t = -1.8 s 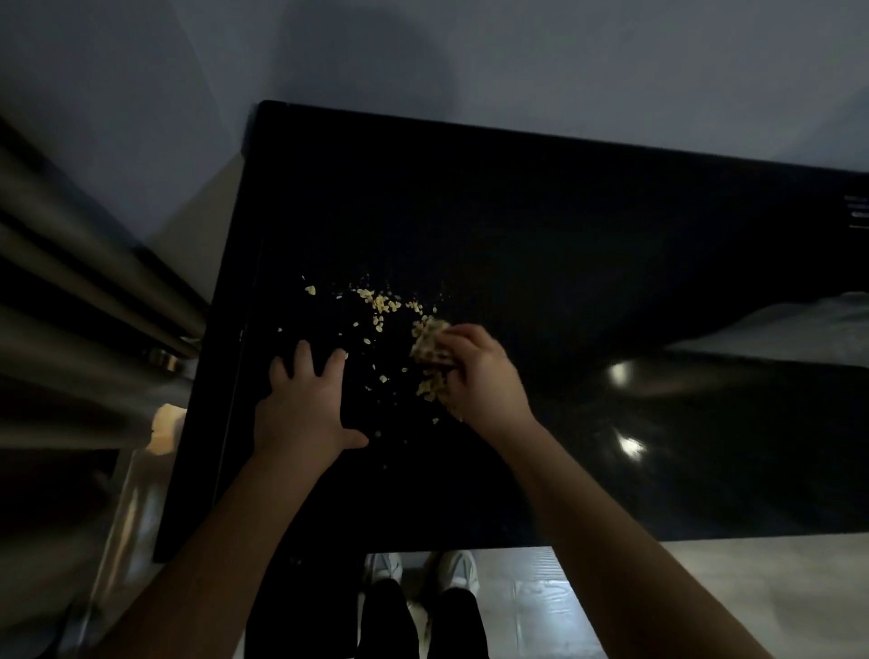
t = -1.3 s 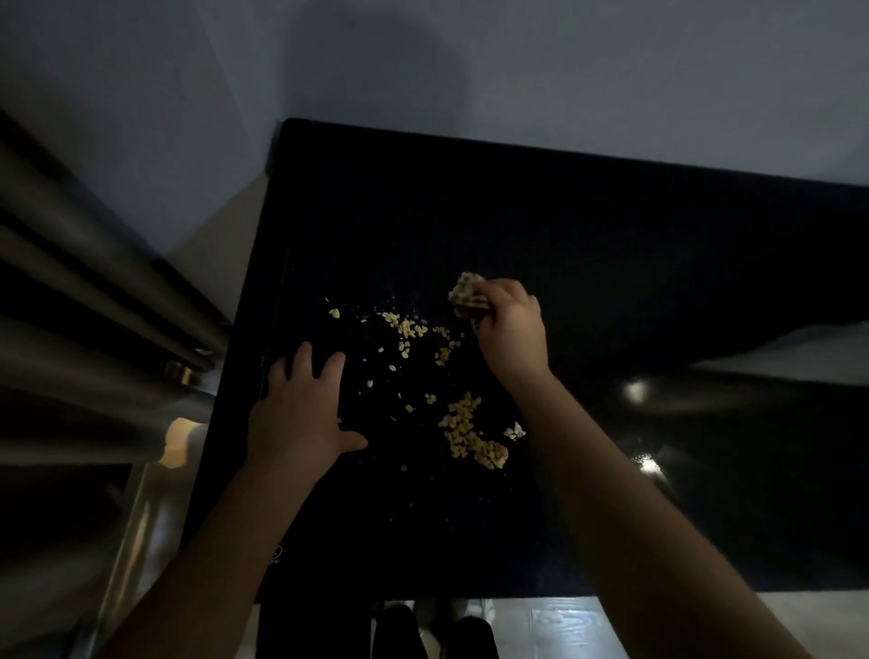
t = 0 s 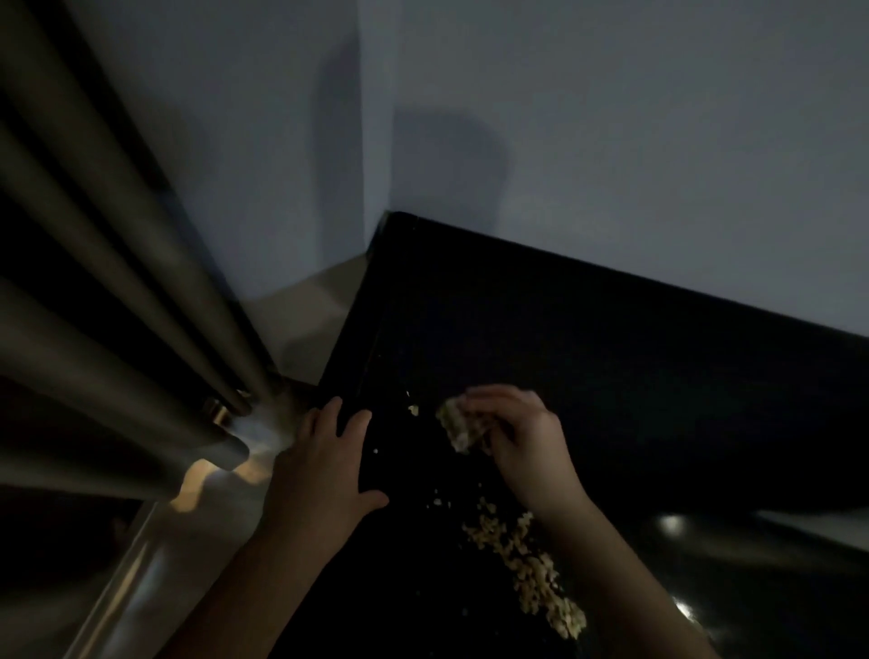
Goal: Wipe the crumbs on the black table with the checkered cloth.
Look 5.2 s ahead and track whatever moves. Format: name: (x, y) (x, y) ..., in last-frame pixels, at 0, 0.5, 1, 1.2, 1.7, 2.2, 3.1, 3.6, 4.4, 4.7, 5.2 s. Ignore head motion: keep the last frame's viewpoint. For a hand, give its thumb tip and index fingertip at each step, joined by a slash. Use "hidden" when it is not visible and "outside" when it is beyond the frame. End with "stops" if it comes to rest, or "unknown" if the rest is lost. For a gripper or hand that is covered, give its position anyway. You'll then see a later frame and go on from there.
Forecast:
checkered cloth: (460, 424) (376, 400) (387, 448) (351, 430) (413, 538) (462, 537) (563, 532) (695, 599) (702, 635) outside outside
pile of yellow crumbs: (527, 568) (527, 568) (527, 568) (527, 568) (531, 591) (534, 615) (534, 622) (564, 632) (510, 622) stops
left hand: (392, 483)/(370, 395) (361, 482)/(341, 396) (304, 510)/(299, 454) (294, 524)/(291, 466) (302, 526)/(288, 463) (314, 527)/(297, 463) (462, 532)/(475, 509) (571, 566)/(571, 513) outside/(396, 556) outside/(388, 574) outside/(408, 601)
right hand: (491, 425)/(455, 404) (409, 402)/(372, 386) (421, 441)/(384, 425) (376, 443)/(346, 420) (420, 524)/(394, 526) (493, 515)/(449, 519) (589, 540)/(565, 503) (714, 612)/(697, 572) outside/(726, 619) outside outside

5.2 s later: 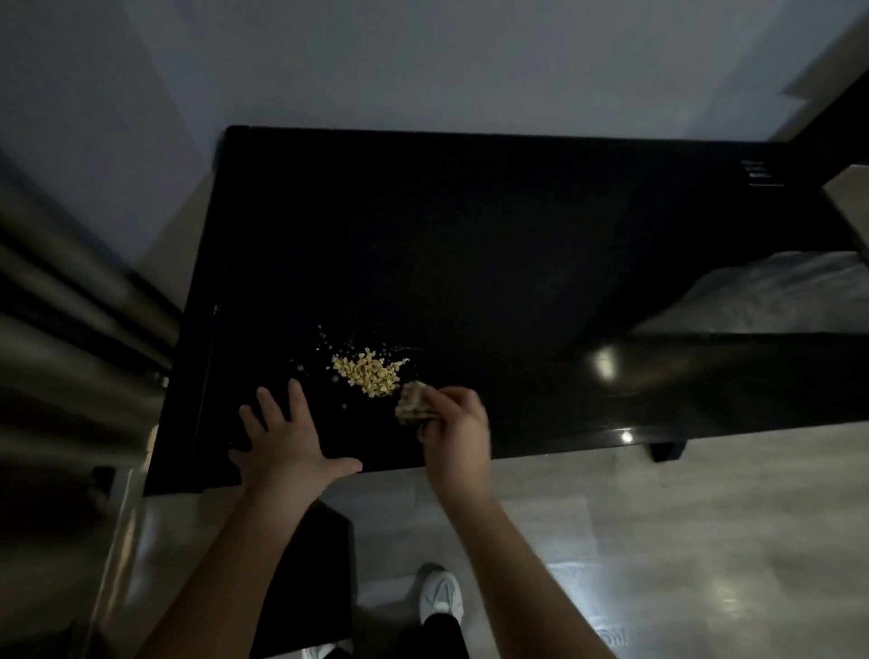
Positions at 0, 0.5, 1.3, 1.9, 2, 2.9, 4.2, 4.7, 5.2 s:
checkered cloth: (414, 404) (709, 400) (417, 367) (385, 341) (367, 349) (418, 347) (326, 381) (323, 400) (350, 337)
pile of yellow crumbs: (369, 372) (369, 372) (365, 373) (364, 375) (356, 381) (361, 379) (361, 396) (348, 407) (354, 395)
left hand: (362, 461)/(289, 375) (386, 460)/(309, 375) (341, 452)/(279, 373) (288, 436)/(253, 348) (292, 441)/(257, 351) (300, 451)/(264, 359) (290, 431)/(248, 332) (280, 436)/(224, 350) (318, 433)/(270, 347)
right hand: (440, 419)/(426, 382) (723, 421)/(730, 399) (412, 394)/(422, 368) (393, 364)/(391, 330) (383, 368)/(378, 334) (418, 371)/(426, 346) (356, 353)/(309, 369) (331, 379)/(300, 393) (370, 337)/(343, 316)

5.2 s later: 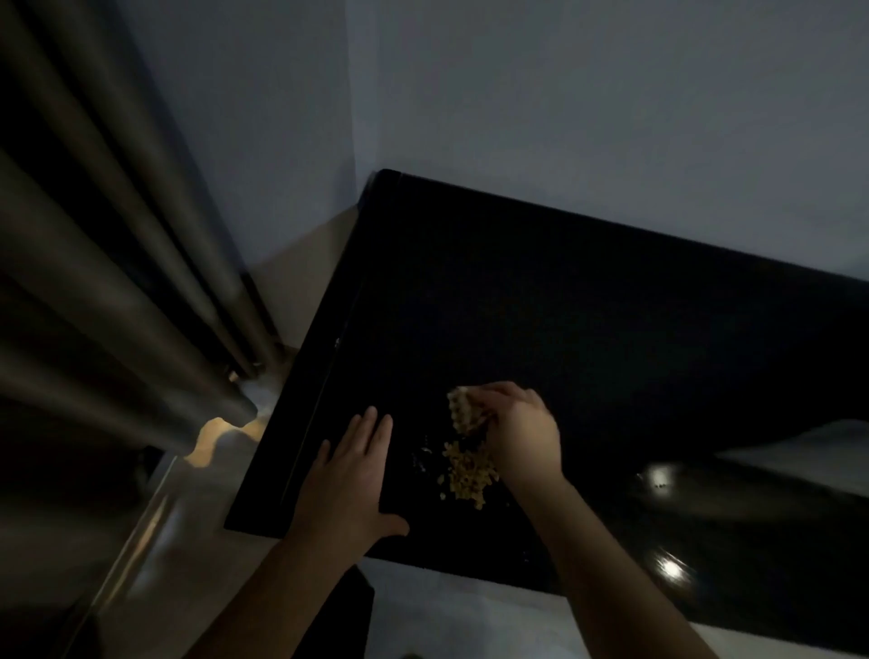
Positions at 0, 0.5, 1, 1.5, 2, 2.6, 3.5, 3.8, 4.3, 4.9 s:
checkered cloth: (466, 409) (560, 441) (495, 467) (471, 569) outside outside (501, 613) (563, 503) (528, 465) (415, 506)
black square trash bin: (337, 622) (337, 622) (337, 622) (337, 622) (337, 622) outside outside outside outside outside
pile of yellow crumbs: (468, 472) (468, 472) (452, 488) (454, 489) (454, 489) (454, 489) (454, 489) (454, 489) (454, 489) (426, 551)
left hand: (415, 512)/(388, 400) (398, 533)/(376, 417) (394, 535)/(374, 422) (361, 598)/(359, 568) outside outside outside (309, 641)/outside (324, 586)/(323, 600) (332, 583)/(316, 605)
right hand: (487, 415)/(463, 384) (582, 455)/(574, 423) (512, 478)/(510, 447) (458, 585)/(446, 540) outside/(333, 657) outside/(330, 655) (515, 636)/(497, 590) (574, 532)/(588, 492) (529, 491)/(542, 451) (461, 518)/(408, 497)

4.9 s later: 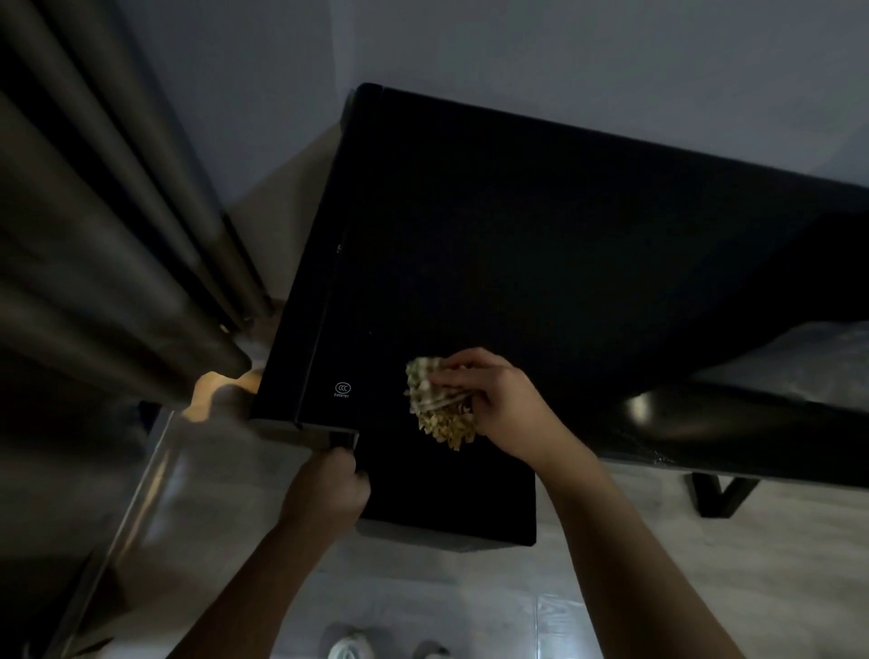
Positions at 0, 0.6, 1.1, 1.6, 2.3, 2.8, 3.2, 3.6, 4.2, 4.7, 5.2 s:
checkered cloth: (433, 386) (513, 395) (456, 416) (632, 441) (467, 406) (390, 317) (328, 316) (351, 504) (379, 544) (382, 532) (375, 535)
black square trash bin: (443, 482) (443, 497) (431, 493) (483, 501) (439, 495) (396, 484) (387, 488) (395, 488) (383, 516) (382, 518) (373, 526)
left hand: (357, 472)/(345, 488) (349, 490)/(344, 509) (350, 492)/(348, 511) (391, 498)/(390, 516) (362, 513)/(359, 534) (292, 497)/(278, 517) (293, 491)/(279, 516) (294, 500)/(282, 522) (318, 552)/(325, 565) (325, 545)/(329, 547) (324, 535)/(322, 509)
right hand: (478, 394)/(426, 377) (555, 410)/(515, 377) (488, 438)/(460, 404) (658, 462)/(645, 426) (494, 442)/(473, 397) (421, 329)/(403, 298) (372, 328)/(336, 307) (383, 479)/(342, 477) (388, 539)/(376, 547) (396, 538)/(384, 532) (387, 532)/(371, 539)

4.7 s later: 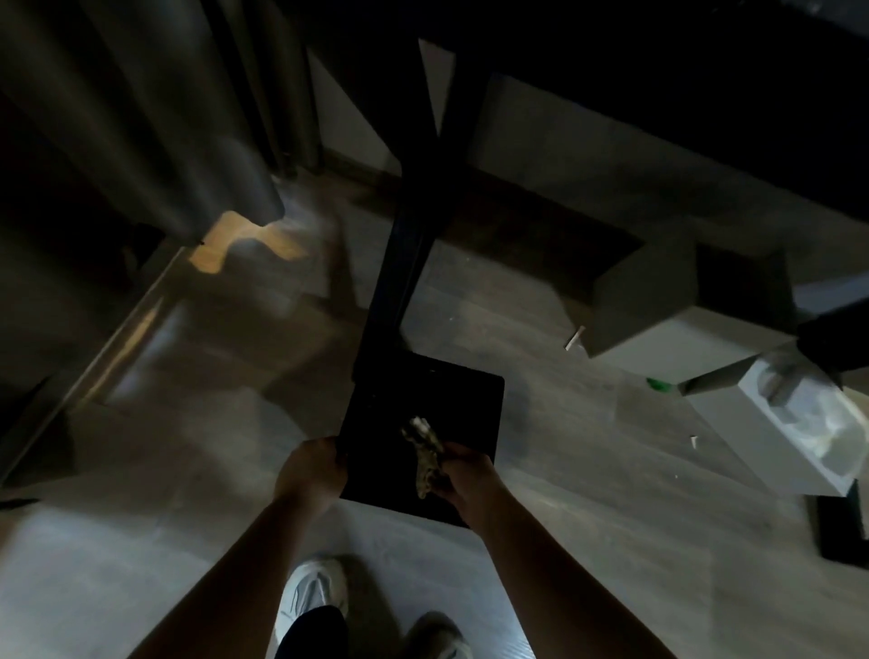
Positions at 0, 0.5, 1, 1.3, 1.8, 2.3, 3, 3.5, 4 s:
checkered cloth: (425, 452) (445, 435) hidden outside outside outside outside outside outside
left hand: (338, 450)/(343, 455) (353, 411)/(358, 368) unknown
right hand: (443, 466)/(428, 454) (464, 437)/(438, 439) unknown

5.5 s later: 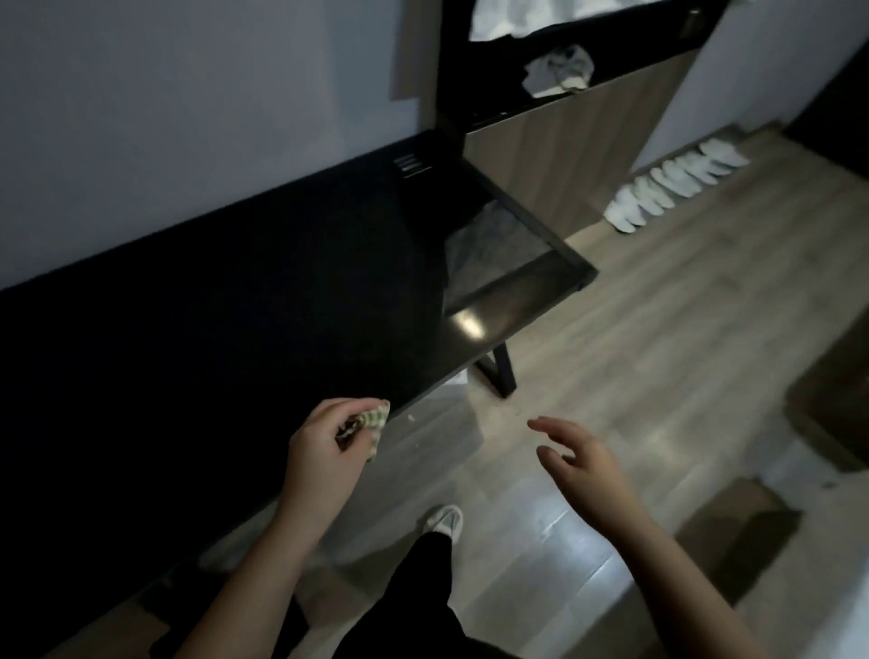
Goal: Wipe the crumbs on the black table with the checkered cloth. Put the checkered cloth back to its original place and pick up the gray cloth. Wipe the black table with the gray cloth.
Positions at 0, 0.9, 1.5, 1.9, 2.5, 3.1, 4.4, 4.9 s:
checkered cloth: (367, 425) (644, 195) (656, 137) (622, 67) (546, 86) (519, 93) stops
gray cloth: (558, 72) (558, 72) (558, 72) (558, 72) (558, 72) (558, 72) (606, 77) (655, 112)
left hand: (370, 430)/(385, 403) (623, 213)/(644, 190) (639, 157)/(655, 136) (607, 86)/(617, 63) (535, 95)/(527, 95) (514, 102)/(505, 104) (591, 78)/(591, 79) (638, 120)/(638, 114)
right hand: (537, 450)/(521, 423) (740, 233)/(730, 216) (708, 160)/(700, 149) (659, 104)/(652, 94) (552, 92)/(545, 94) (525, 103)/(518, 97) (614, 70)/(611, 60) (669, 107)/(655, 101)

